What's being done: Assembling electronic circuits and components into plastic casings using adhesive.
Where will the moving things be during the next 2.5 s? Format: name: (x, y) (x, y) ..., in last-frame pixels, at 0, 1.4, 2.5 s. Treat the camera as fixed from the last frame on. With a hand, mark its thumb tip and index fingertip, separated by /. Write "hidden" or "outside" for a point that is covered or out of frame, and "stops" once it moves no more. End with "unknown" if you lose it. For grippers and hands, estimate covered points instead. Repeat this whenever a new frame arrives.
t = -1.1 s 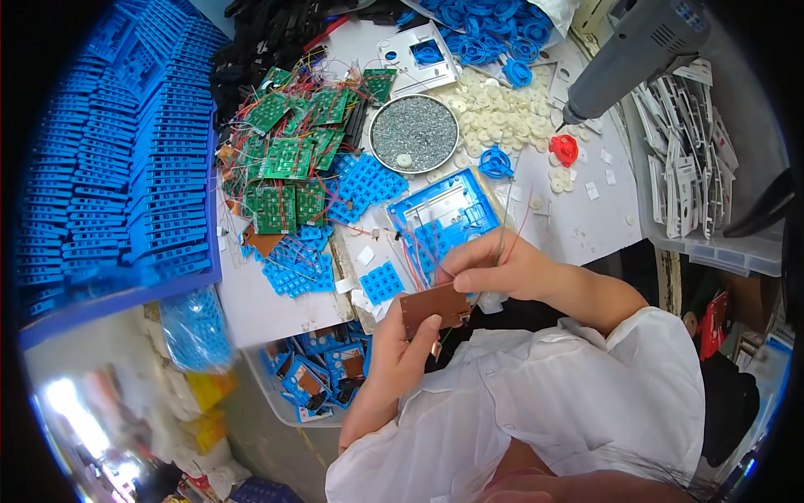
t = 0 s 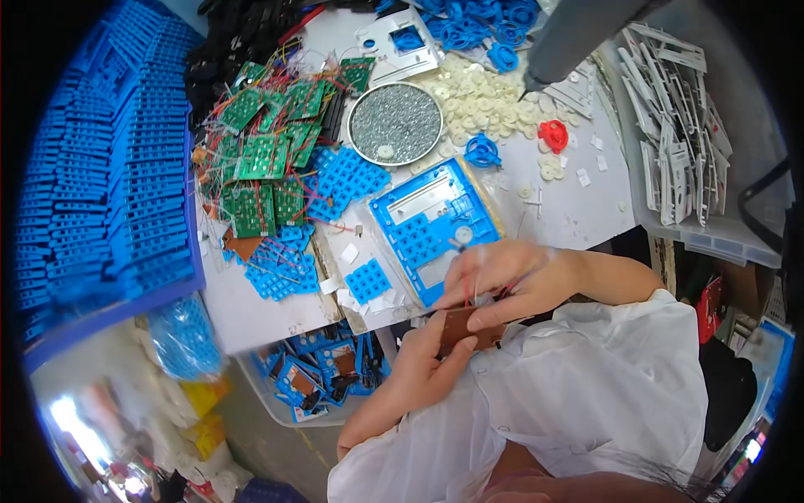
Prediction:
brown circuit board with wires: (469, 328) (422, 245) (422, 238)
left hand: (462, 339)/(468, 312) (456, 347)/(447, 295) (436, 301)/(428, 268)
right hand: (477, 328)/(443, 308) (413, 242)/(405, 224) (477, 268)/(456, 255)

